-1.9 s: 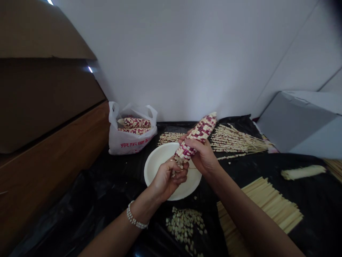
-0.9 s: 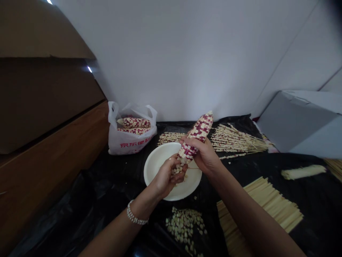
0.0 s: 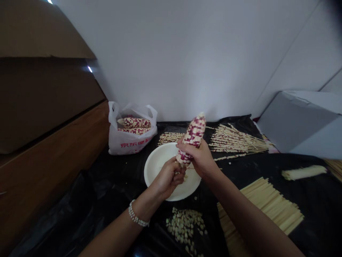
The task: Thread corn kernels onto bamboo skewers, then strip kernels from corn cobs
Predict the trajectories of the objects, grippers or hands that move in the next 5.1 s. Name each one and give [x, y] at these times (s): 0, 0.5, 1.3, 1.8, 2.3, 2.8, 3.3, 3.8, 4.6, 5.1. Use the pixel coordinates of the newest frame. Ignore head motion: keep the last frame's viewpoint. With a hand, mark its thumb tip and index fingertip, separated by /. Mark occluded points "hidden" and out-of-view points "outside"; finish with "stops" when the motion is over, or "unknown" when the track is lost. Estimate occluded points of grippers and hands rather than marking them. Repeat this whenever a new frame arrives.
left hand: [183, 169]/[182, 162] [184, 159]/[185, 162] [186, 165]/[185, 163] [180, 164]/[186, 160] [179, 158]/[185, 161] [182, 169]/[183, 164] [180, 159]/[186, 163] [181, 162]/[184, 165] [181, 160]/[185, 164] [183, 169]/[184, 165]
right hand: [180, 146]/[184, 141] [184, 142]/[188, 139] [180, 144]/[187, 139] [186, 139]/[191, 138] [183, 142]/[187, 138] [180, 144]/[183, 140] [184, 141]/[187, 138] [183, 142]/[188, 140] [184, 142]/[189, 140] [182, 143]/[187, 141]

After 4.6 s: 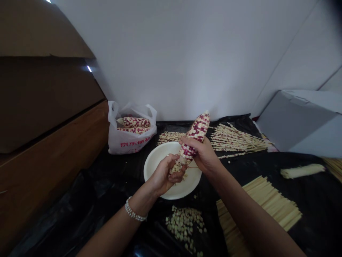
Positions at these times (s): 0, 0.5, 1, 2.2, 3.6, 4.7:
purple and white corn cob: [195, 138] [192, 139] [195, 138] [190, 140] [191, 140] [186, 145]
left hand: [180, 159]/[184, 163] [182, 167]/[183, 163] [183, 154]/[186, 163] [184, 162]/[185, 165] [188, 161]/[186, 164] [188, 166]/[189, 164]

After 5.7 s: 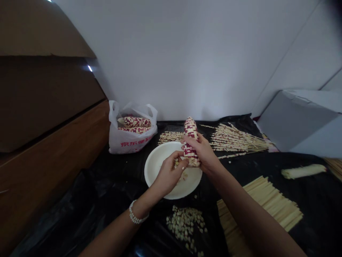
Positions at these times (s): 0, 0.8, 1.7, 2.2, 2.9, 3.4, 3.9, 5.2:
purple and white corn cob: [191, 143] [195, 139] [195, 136] [187, 149] [184, 158] [186, 157] [183, 163] [185, 162]
right hand: [184, 136]/[186, 136] [188, 132]/[191, 132] [183, 143]/[183, 141] [182, 158]/[177, 141] [183, 173]/[179, 142] [188, 170]/[183, 143] [191, 174]/[181, 148] [189, 175]/[179, 146]

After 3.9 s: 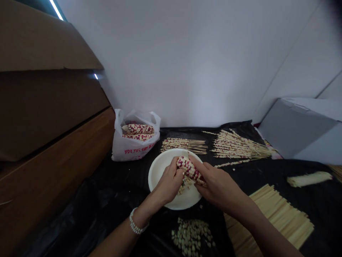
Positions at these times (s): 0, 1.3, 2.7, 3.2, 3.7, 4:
right hand: [199, 183]/[188, 156] [198, 183]/[187, 154] [199, 186]/[186, 156] [198, 188]/[187, 159] [196, 191]/[186, 161] [199, 189]/[187, 157]

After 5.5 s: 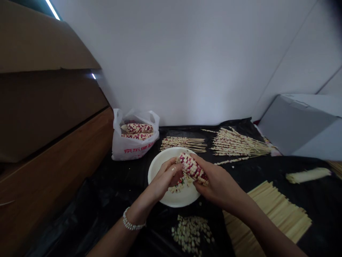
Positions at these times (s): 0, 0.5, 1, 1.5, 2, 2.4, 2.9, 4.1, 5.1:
purple and white corn cob: [193, 168] [189, 170] [189, 172] [192, 169] [187, 171] [192, 169] [187, 170] stops

